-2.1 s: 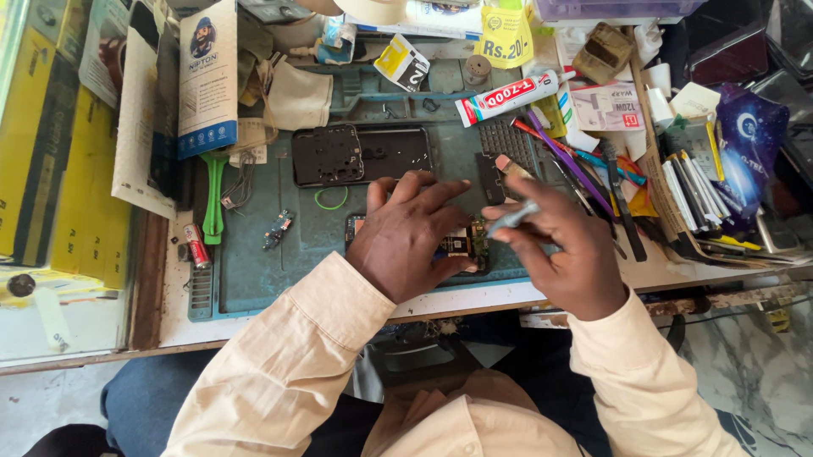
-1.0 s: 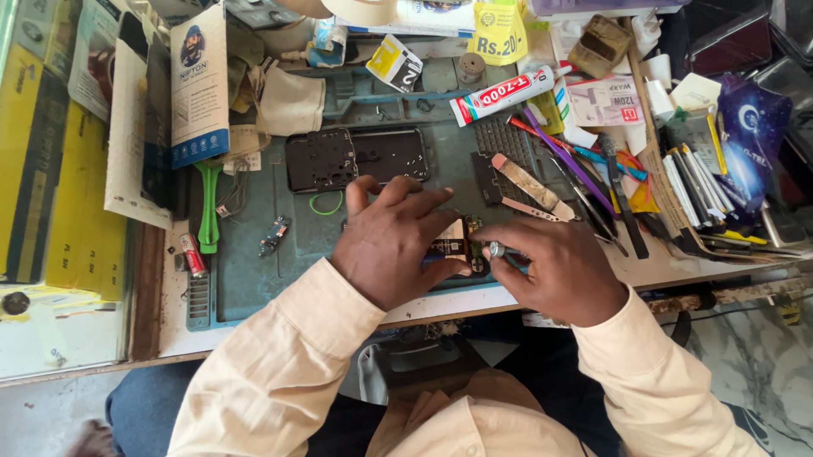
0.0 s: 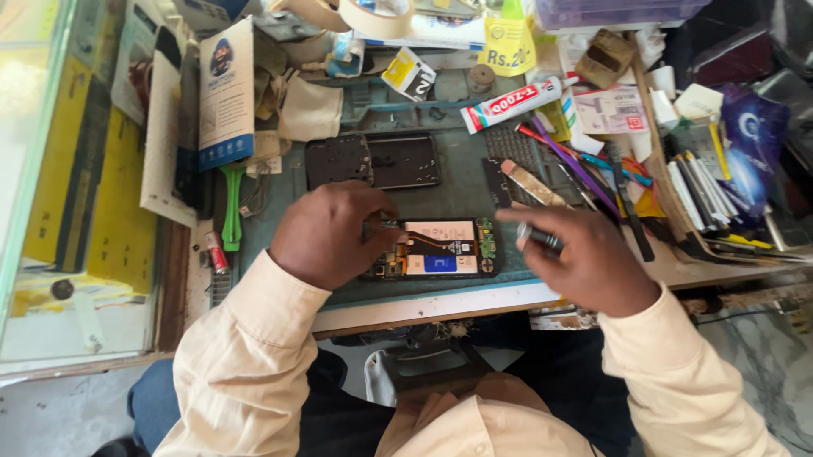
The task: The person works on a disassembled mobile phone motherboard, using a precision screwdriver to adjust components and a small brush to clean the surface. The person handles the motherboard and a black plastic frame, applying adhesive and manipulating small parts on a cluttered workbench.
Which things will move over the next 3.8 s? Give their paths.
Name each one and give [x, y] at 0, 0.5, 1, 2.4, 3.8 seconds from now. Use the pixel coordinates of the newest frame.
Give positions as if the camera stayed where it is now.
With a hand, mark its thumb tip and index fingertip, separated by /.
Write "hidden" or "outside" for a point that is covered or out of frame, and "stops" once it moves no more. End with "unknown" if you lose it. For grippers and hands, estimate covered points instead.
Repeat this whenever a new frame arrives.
silver precision screwdriver: [541, 237] [549, 164] hidden [561, 172] [561, 172]
small black plastic phone cover piece: [497, 182] [497, 182] [503, 187] [490, 250] [488, 245]
left hand: [397, 238]/[389, 216] [464, 277]/[463, 206] [479, 288]/[471, 212] [479, 291]/[470, 213] [493, 242]/[468, 223]
right hand: [523, 245]/[503, 210] [547, 176]/[545, 144] [513, 216]/[490, 165] [506, 282]/[488, 230] [497, 283]/[502, 209]

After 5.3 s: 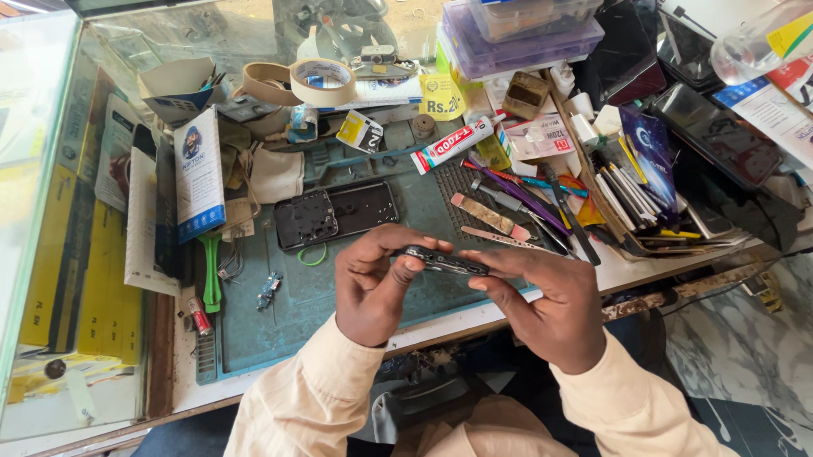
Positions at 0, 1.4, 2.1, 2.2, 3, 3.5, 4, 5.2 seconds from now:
opened phone with exposed motherboard and battery: [441, 260] [386, 280] [380, 288] [377, 289] [374, 288] [375, 289] [380, 291] [382, 291]
silver precision screwdriver: [503, 199] [503, 201] [481, 180] [458, 163] [396, 172] [396, 175] [504, 185] [489, 238]
small black plastic phone cover piece: hidden [444, 271] [437, 283] [435, 284] hidden hidden [433, 280] [434, 281]
left hand: [422, 262]/[431, 248] [442, 247]/[434, 236] [433, 264]/[425, 256] [432, 266]/[422, 251] [434, 293]/[427, 263] [436, 295]/[427, 262] [437, 306]/[429, 261] [437, 309]/[430, 260]
right hand: [480, 279]/[476, 250] [516, 222]/[513, 205] [474, 194]/[477, 175] [448, 186]/[455, 171] [385, 180]/[378, 132] [387, 184]/[376, 138] [488, 188]/[516, 134] [463, 253]/[486, 196]

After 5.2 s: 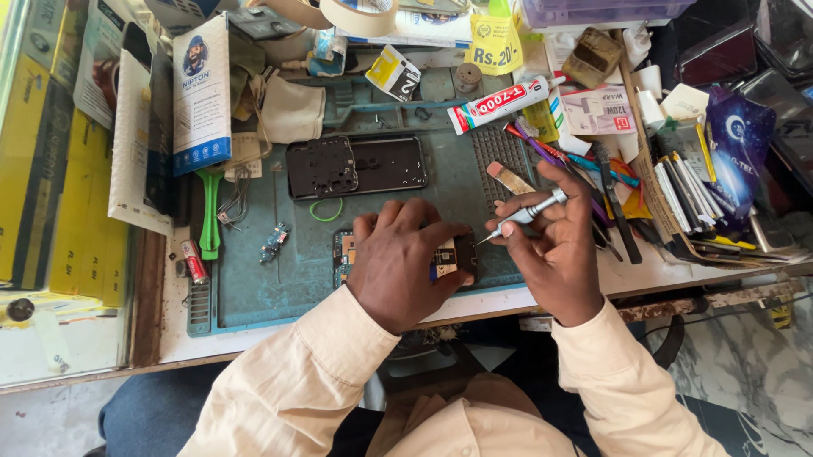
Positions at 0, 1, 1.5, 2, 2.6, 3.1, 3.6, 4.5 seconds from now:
silver precision screwdriver: [526, 215] [491, 227] [494, 226] [493, 224] [496, 224] [499, 224] [499, 220] [442, 134]
right hand: [502, 229]/[543, 168] [488, 241]/[487, 180] [493, 236]/[497, 176] [490, 240]/[492, 179] [485, 241]/[496, 178] [484, 242]/[500, 179] [489, 235]/[503, 175] [430, 151]/[446, 97]

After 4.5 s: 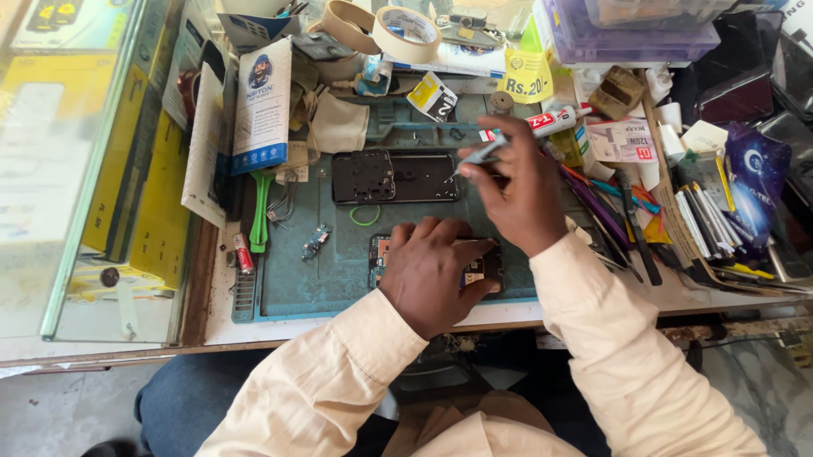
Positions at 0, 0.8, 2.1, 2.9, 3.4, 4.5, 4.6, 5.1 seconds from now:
silver precision screwdriver: [478, 154] [539, 206] [535, 228] [537, 225] [535, 239] [555, 230] [556, 236] [541, 252]
left hand: [494, 290]/[491, 247] [474, 242]/[469, 236] [463, 223]/[464, 247] [470, 230]/[467, 257] [465, 223]/[467, 252] [464, 239]/[470, 221] [469, 264]/[476, 231] [487, 295]/[486, 242]
right hand: [465, 169]/[484, 121] [527, 212]/[569, 154] [516, 243]/[570, 184] [518, 238]/[578, 169] [508, 252]/[573, 196] [535, 243]/[601, 188] [538, 250]/[595, 189] [526, 262]/[549, 210]

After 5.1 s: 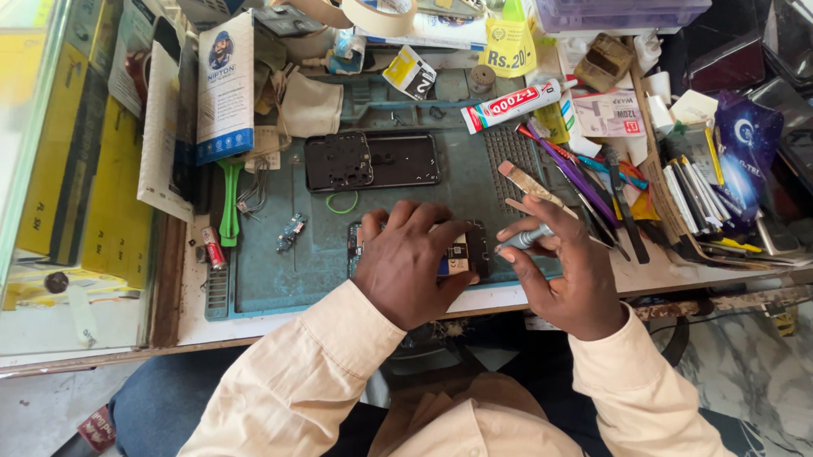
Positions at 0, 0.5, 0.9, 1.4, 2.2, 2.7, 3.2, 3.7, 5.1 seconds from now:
silver precision screwdriver: [525, 239] [512, 242] [512, 235] [533, 231] [506, 243] [495, 245] [489, 248] [493, 248] [533, 219]
left hand: [471, 284]/[468, 229] [469, 285]/[466, 230] [469, 286]/[466, 231] [470, 286]/[467, 230] [461, 297]/[469, 229] [460, 300]/[466, 231] [461, 296]/[467, 231] [460, 297]/[466, 231] [474, 262]/[468, 233]
right hand: [509, 249]/[532, 194] [501, 259]/[517, 200] [511, 252]/[512, 192] [522, 243]/[551, 181] [498, 254]/[512, 196] [491, 259]/[492, 202] [485, 255]/[488, 203] [490, 257]/[495, 208] [518, 226]/[548, 160]

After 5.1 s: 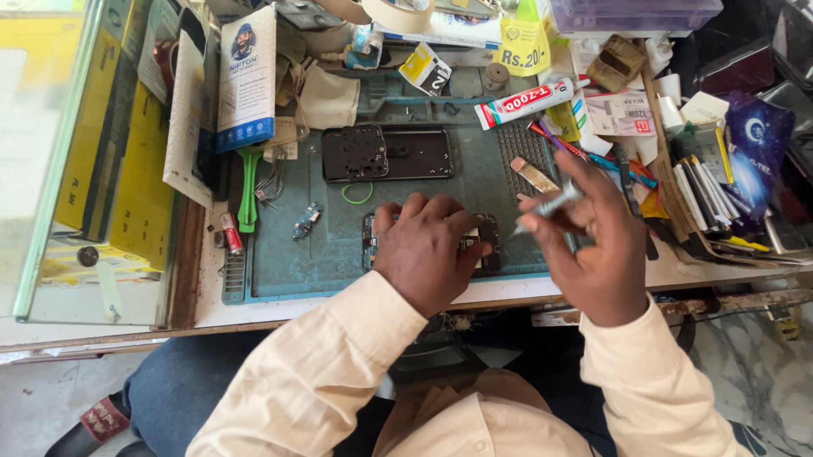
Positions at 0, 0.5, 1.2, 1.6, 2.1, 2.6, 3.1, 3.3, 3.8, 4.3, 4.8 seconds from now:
opened phone with exposed motherboard and battery: [431, 244] [431, 245] [428, 246] [442, 237] [444, 239] [441, 245] [436, 248] [439, 245] [444, 233] [441, 221] [431, 202]
silver precision screwdriver: [547, 208] [510, 193] [508, 189] [508, 189] [508, 189] [508, 189] [508, 189] [508, 189] [508, 189] [508, 189] hidden
left hand: [485, 255]/[478, 226] [427, 226]/[434, 187] [383, 223]/[363, 208] [389, 220]/[396, 193] [406, 228]/[415, 195] [403, 234]/[413, 206] [388, 242]/[401, 214] [389, 234]/[400, 209] [392, 215]/[399, 193] [419, 223]/[415, 193] [432, 212]/[441, 191]
right hand: [530, 218]/[562, 153] [497, 213]/[503, 157] [449, 288]/[436, 205] [451, 277]/[449, 203] [436, 261]/[440, 210] [429, 266]/[436, 217] [419, 271]/[425, 214] [447, 281]/[437, 204] [460, 278]/[454, 188] [451, 263]/[467, 179] [433, 266]/[457, 176]

